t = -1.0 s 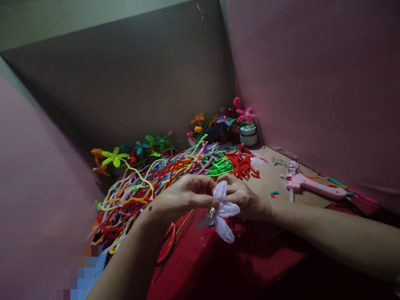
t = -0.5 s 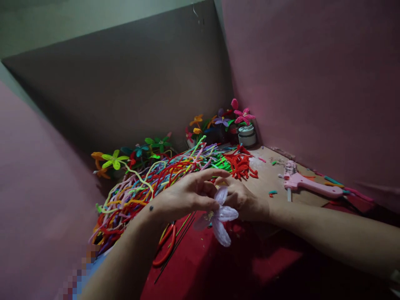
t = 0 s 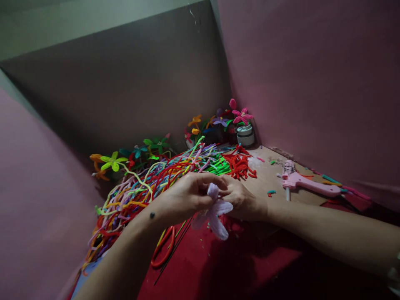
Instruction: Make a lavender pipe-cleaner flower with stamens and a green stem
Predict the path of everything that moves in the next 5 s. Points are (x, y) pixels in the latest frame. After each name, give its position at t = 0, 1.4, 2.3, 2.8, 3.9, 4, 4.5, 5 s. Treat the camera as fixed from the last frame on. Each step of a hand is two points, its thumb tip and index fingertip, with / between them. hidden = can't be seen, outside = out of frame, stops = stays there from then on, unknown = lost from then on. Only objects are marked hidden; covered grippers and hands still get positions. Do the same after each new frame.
lavender pipe-cleaner flower: (213, 211) (212, 213) (219, 178) (221, 170) (215, 153) (213, 154) (214, 156) (216, 158)
left hand: (222, 202)/(230, 195) (223, 195)/(233, 184) (218, 204)/(218, 192) (220, 191)/(218, 190) (214, 177)/(213, 180) (213, 179)/(214, 178) (214, 179)/(219, 186) (217, 180)/(218, 187)
right hand: (214, 206)/(216, 209) (216, 204)/(218, 209) (218, 193)/(214, 193) (219, 186)/(219, 188) (216, 175)/(210, 173) (215, 177)/(208, 174) (216, 176)/(212, 175) (218, 178)/(215, 176)

